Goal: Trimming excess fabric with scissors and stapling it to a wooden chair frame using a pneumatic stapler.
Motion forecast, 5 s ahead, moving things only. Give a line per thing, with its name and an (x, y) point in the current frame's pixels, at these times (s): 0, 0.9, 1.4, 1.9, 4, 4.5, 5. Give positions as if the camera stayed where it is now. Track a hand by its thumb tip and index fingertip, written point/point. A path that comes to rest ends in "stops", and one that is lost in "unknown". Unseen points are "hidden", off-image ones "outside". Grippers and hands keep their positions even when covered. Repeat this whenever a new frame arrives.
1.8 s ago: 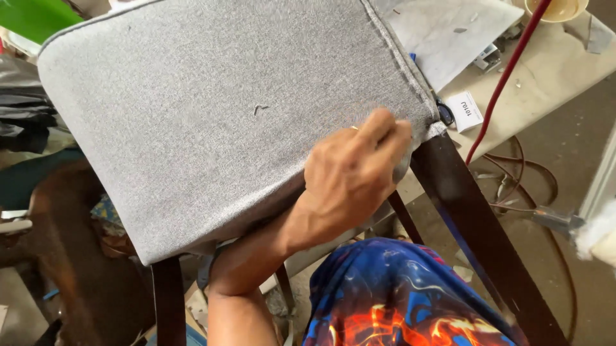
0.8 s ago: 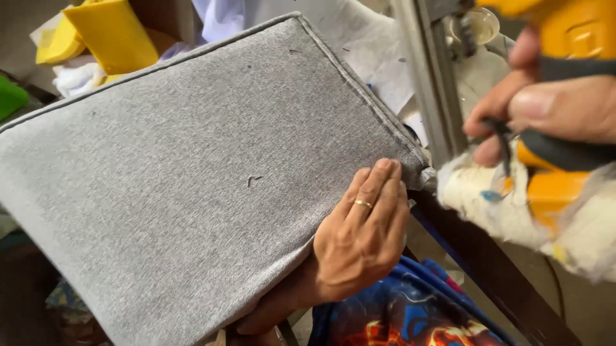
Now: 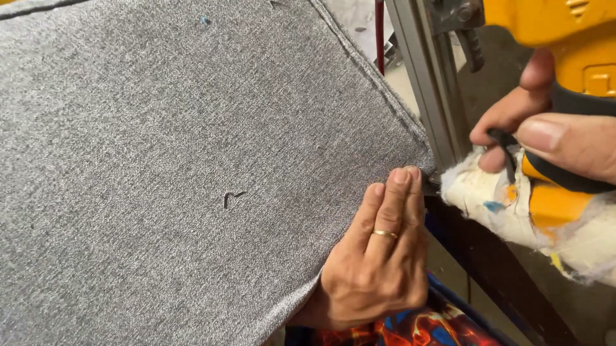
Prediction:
yellow pneumatic stapler wrapped in white cloth: (544, 144) (547, 146) outside outside (477, 108) (446, 87) (420, 86)
left hand: (419, 224)/(423, 185) (439, 251)/(441, 200) (440, 240)/(440, 220) (439, 248)/(441, 218) (535, 217)/(501, 189) (577, 182)/(531, 170) unknown
right hand: (537, 129)/(507, 82) (470, 122)/(528, 108) outside (553, 124)/(577, 48) (484, 61)/(482, 60) (450, 76)/(438, 71) (383, 126)/(382, 121)

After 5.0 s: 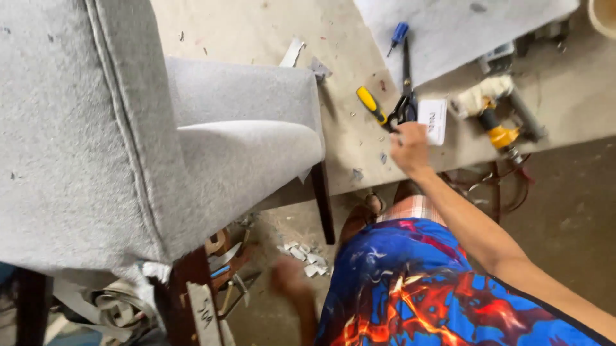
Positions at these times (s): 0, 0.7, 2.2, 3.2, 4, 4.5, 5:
small blue-handled screwdriver: (398, 36) (377, 43) (95, 285) (76, 301) (41, 332) (91, 306) (78, 315)
file with yellow and black handle: (375, 111) hidden (35, 284) (20, 265) outside (20, 299) outside
right hand: (392, 132)/(395, 127) (372, 125)/(366, 114) (150, 273)/(46, 302) (81, 258)/outside (129, 266)/outside (128, 249)/outside (122, 286)/outside

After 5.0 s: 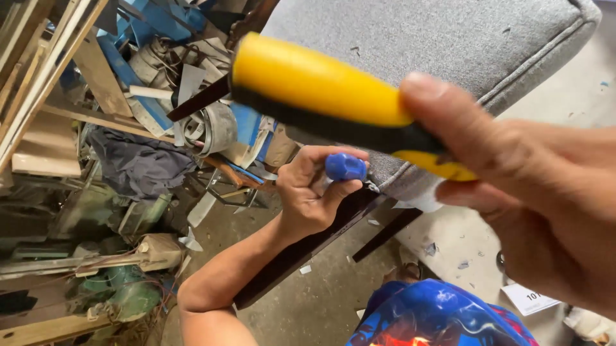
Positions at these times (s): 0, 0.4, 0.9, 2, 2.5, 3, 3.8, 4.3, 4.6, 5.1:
black scissors: (502, 261) (502, 261) (502, 261) (502, 261) (502, 261) (531, 268) (550, 268) (449, 260) (383, 235) (366, 224)
small blue-handled screwdriver: (346, 168) (349, 180) (345, 168) hidden hidden (507, 227) stops
file with yellow and black handle: (395, 123) (363, 148) (398, 112) (336, 157) outside (492, 208) stops
left hand: (360, 183)/(349, 160) (361, 184)/(349, 160) (361, 180)/(350, 155) (355, 178)/(348, 158) (471, 256)/(463, 212) (517, 273)/(504, 244) (357, 187)/(357, 197) (355, 183)/(349, 190) (353, 185)/(349, 193) (345, 184)/(340, 198)
right hand: (431, 203)/(386, 148) (432, 196)/(388, 138) (430, 213)/(368, 157) (439, 203)/(368, 139) outside (547, 223)/(588, 236) (587, 241)/(603, 242) (473, 234)/(476, 252) (414, 228)/(444, 242) (398, 223)/(438, 251)

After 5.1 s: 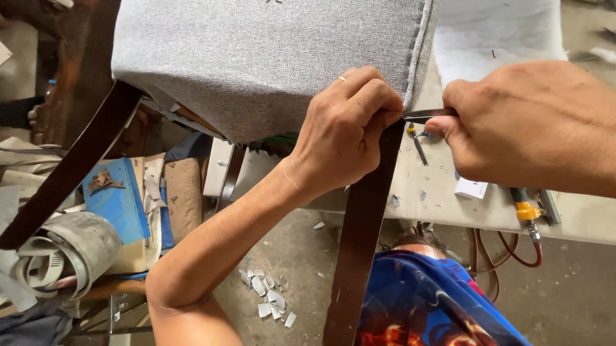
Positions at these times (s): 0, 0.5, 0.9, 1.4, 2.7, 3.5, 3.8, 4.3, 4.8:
black scissors: (445, 114) (462, 122) (481, 123) (440, 111) (552, 123) (454, 108) (446, 109) (467, 120) (527, 127)
left hand: (376, 104)/(389, 116) (388, 101)/(402, 113) (394, 98)/(399, 112) (379, 108)/(401, 112) (379, 114)/(383, 122) (382, 112)/(400, 115) (398, 109)/(405, 114) (386, 100)/(397, 107) (443, 132)/(380, 136)
right hand: (435, 122)/(482, 123) (452, 131)/(497, 136) (456, 129)/(519, 156) (431, 123)/(480, 126) (562, 148)/(531, 159) (437, 115)/(492, 132) (432, 114)/(483, 138) (495, 127)/(483, 123) (506, 133)/(514, 148)

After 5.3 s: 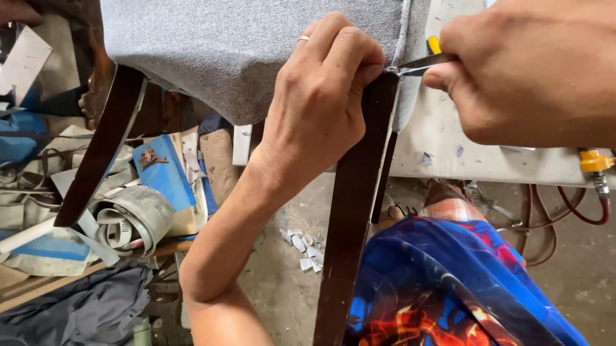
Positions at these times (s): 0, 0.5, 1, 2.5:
black scissors: (438, 62) (412, 58) (438, 50) (443, 51)
left hand: (357, 54)/(365, 73) (354, 64)/(370, 64) (348, 68)/(366, 66) (364, 74)/(373, 52)
right hand: (435, 71)/(489, 78) (415, 71)/(470, 90) (426, 63)/(478, 68) (421, 65)/(489, 81)

